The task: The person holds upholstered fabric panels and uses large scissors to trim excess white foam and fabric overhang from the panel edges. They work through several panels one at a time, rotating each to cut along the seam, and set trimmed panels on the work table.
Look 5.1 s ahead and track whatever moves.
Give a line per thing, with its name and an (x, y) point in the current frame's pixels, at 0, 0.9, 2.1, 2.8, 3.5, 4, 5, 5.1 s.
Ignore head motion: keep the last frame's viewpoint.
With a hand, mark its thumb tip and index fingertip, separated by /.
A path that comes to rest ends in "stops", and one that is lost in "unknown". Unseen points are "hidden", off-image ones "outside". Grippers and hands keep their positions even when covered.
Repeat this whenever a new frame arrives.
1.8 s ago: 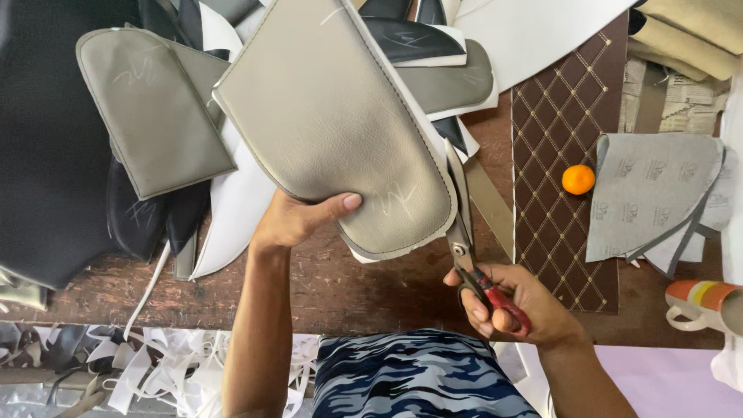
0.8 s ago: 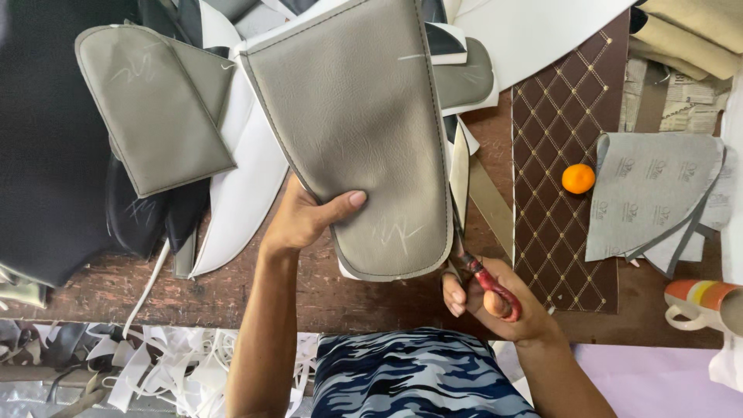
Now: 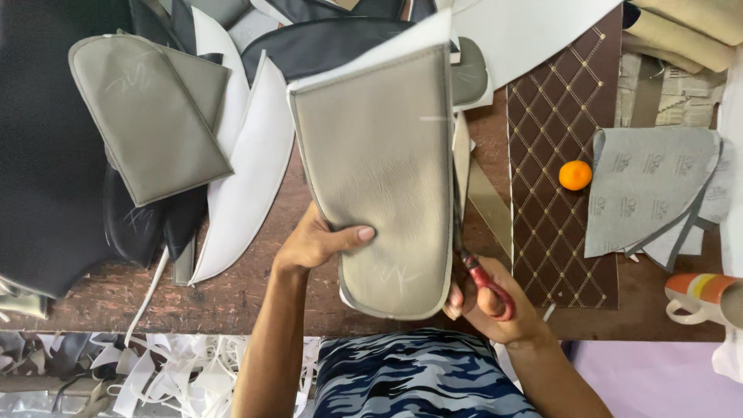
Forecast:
large red-handled scissors: (462, 246) (469, 231) (514, 227) (514, 228) (493, 235) (500, 242) (487, 227) (487, 229)
grey stitched leather panel: (381, 180) (398, 199) (335, 186) (340, 189) (365, 216) (372, 222) (380, 235) (378, 233)
left hand: (368, 233)/(372, 196) (375, 237)/(380, 204) (295, 215)/(314, 185) (296, 219)/(312, 196) (323, 235)/(336, 223) (328, 239)/(340, 227) (340, 250)/(352, 241) (339, 251)/(351, 242)
right hand: (493, 301)/(451, 287) (480, 283)/(447, 258) (544, 268)/(495, 235) (570, 278)/(500, 240) (539, 287)/(474, 253) (534, 262)/(476, 262) (497, 267)/(467, 245) (495, 271)/(467, 241)

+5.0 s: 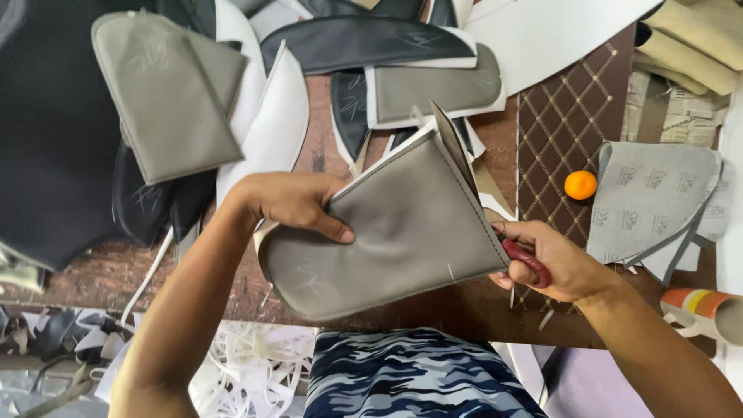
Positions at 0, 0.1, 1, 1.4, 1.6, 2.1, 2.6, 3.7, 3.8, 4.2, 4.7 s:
large red-handled scissors: (493, 230) (493, 231) (477, 197) (486, 189) (495, 178) (459, 182) (437, 178) (480, 222) (480, 222) (484, 224) (474, 218)
grey stitched leather panel: (389, 230) (387, 228) (423, 179) (423, 155) (415, 143) (291, 102) hidden (292, 112) (293, 114) (313, 122) (324, 127)
left hand: (348, 242)/(360, 234) (348, 243)/(359, 235) (370, 200)/(391, 220) (380, 174)/(407, 161) (388, 172)/(380, 149) (288, 153)/(287, 122) outside (295, 150)/(294, 122) (298, 152)/(295, 124) (317, 160)/(315, 136) (324, 162)/(322, 136)
right hand: (502, 269)/(472, 246) (500, 273)/(472, 243) (455, 230)/(451, 201) (453, 245)/(455, 196) (469, 237)/(460, 193) (469, 232)/(444, 196) (462, 234)/(424, 201) (528, 268)/(466, 241) (531, 271)/(466, 240) (514, 269)/(474, 237) (518, 275)/(472, 245)

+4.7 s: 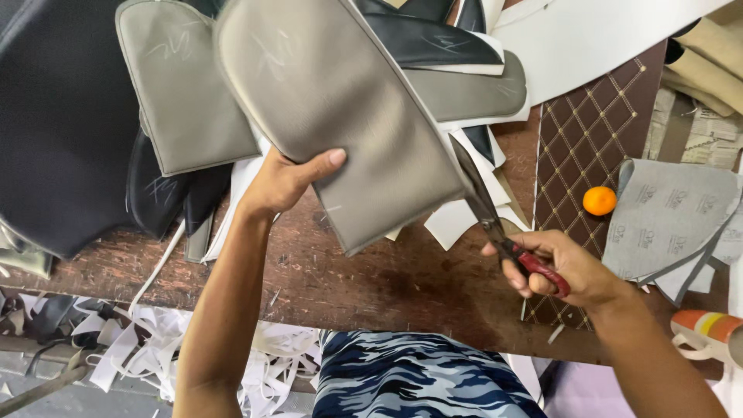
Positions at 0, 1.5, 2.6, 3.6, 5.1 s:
large red-handled scissors: (491, 225) (475, 217) (473, 203) (491, 211) (499, 206)
grey stitched leather panel: (342, 122) (406, 176) (385, 200) (358, 198) hidden
left hand: (341, 158)/(339, 131) (387, 191)/(393, 168) (367, 217)/(377, 194) (339, 210)/(347, 201) (111, 71)/(80, 62)
right hand: (535, 287)/(486, 252) (477, 280)/(471, 249) (505, 258)/(456, 228) (504, 257)/(482, 233) (499, 246)/(486, 231)

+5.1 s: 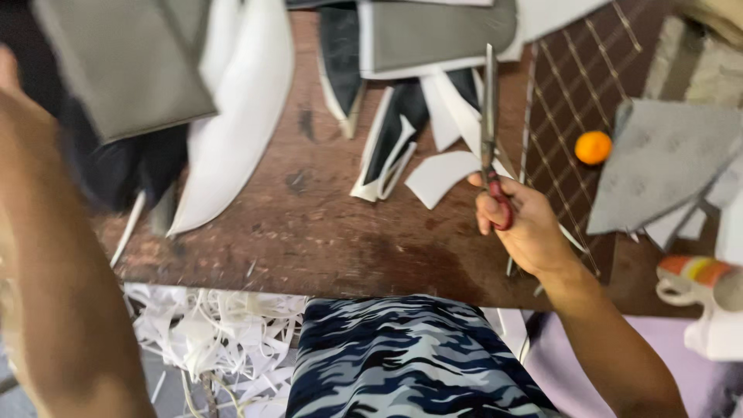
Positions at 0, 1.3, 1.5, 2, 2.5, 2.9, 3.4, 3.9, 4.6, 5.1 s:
large red-handled scissors: (489, 157) (519, 207) (538, 173) (473, 139) (427, 234) (506, 180) (471, 111) (500, 223) (535, 203) (395, 52)
long curved black leather panel: outside outside outside outside outside outside outside outside (216, 8) (140, 42)
white foam offcut with long thin tail: (441, 175) (459, 176) (475, 186) (146, 408) hidden hidden hidden hidden hidden hidden
wedge-shaped white foam offcut: (464, 120) (473, 195) (457, 213) (425, 197) (390, 239) (389, 227) hidden hidden hidden hidden
left hand: (13, 3)/outside (460, 205)/(486, 178) (455, 193)/(463, 182) outside/(140, 404) (342, 105)/(303, 93) (414, 292)/(431, 261) (220, 285)/(194, 265) outside (338, 66)/(330, 2) (304, 71)/(303, 22)
right hand: (487, 201)/(474, 185) (490, 232)/(506, 212) (509, 202)/(528, 183) (452, 174)/(477, 150) (418, 271)/(422, 238) (478, 206)/(495, 182) (448, 166)/(451, 137) (471, 268)/(478, 236) (512, 226)/(505, 197) (359, 109)/(382, 67)

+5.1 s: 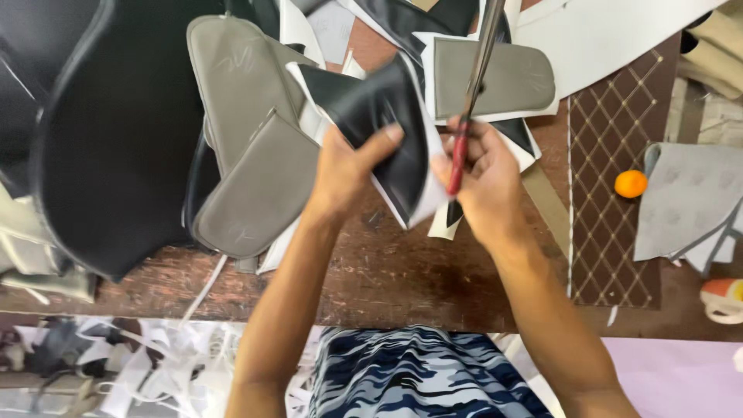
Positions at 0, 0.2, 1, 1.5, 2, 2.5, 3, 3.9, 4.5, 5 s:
large red-handled scissors: (467, 116) (434, 193) (436, 203) (433, 205) (436, 213) (449, 225) (458, 241) (472, 250) (488, 245) (493, 240)
long curved black leather panel: (377, 122) (322, 72) (311, 85) (329, 86) (333, 86) (339, 91) (350, 100) (397, 88) (439, 85) (436, 66)
left hand: (400, 132)/(395, 95) (346, 57)/(328, 28) (359, 79)/(355, 72) (355, 82)/(355, 81) (359, 84)/(361, 89) (377, 103)/(366, 84) (380, 131)/(387, 106) (334, 36)/(350, 46) (384, 38)/(371, 18) (406, 81)/(395, 25)
right hand: (436, 160)/(452, 127) (422, 246)/(421, 210) (455, 273)/(418, 227) (451, 275)/(416, 228) (452, 286)/(420, 240) (480, 299)/(433, 257) (493, 310)/(447, 275) (478, 324)/(468, 280) (504, 321)/(460, 268) (512, 306)/(472, 270)

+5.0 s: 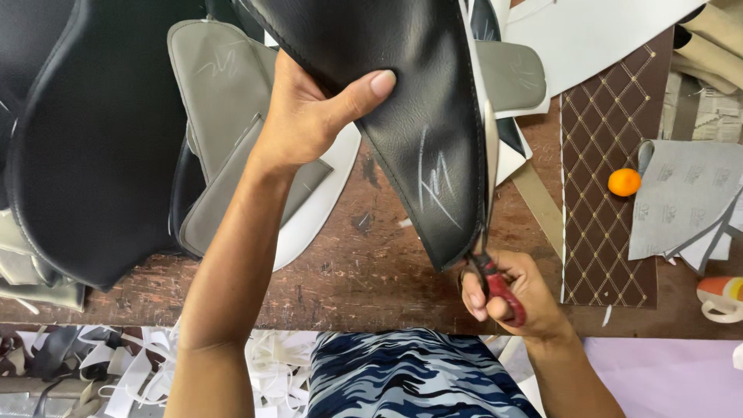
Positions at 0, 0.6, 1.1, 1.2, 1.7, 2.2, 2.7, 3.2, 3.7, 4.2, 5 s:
large red-handled scissors: (483, 242) (477, 240) (470, 234) (472, 230) (465, 229) (448, 251) (460, 229) (462, 226) (458, 221) stops
long curved black leather panel: (395, 75) (375, 72) (380, 85) (386, 92) (391, 113) (397, 149) (396, 106) (405, 101) (409, 96) (414, 113) (417, 119)
left hand: (386, 83)/(373, 26) (374, 99)/(364, 42) (390, 140)/(390, 85) (397, 163)/(402, 103) (397, 182)/(406, 125) (315, 85)/(405, 94) (393, 120)/(362, 38) (402, 151)/(384, 69) (398, 136)/(381, 55) (403, 163)/(395, 73) (393, 179)/(399, 96)
right hand: (502, 310)/(463, 273) (507, 302)/(463, 278) (494, 299)/(453, 266) (503, 294)/(462, 265) (488, 292)/(452, 261) (455, 311)/(436, 270) (478, 297)/(440, 263) (481, 299)/(452, 276) (490, 301)/(438, 251) stops

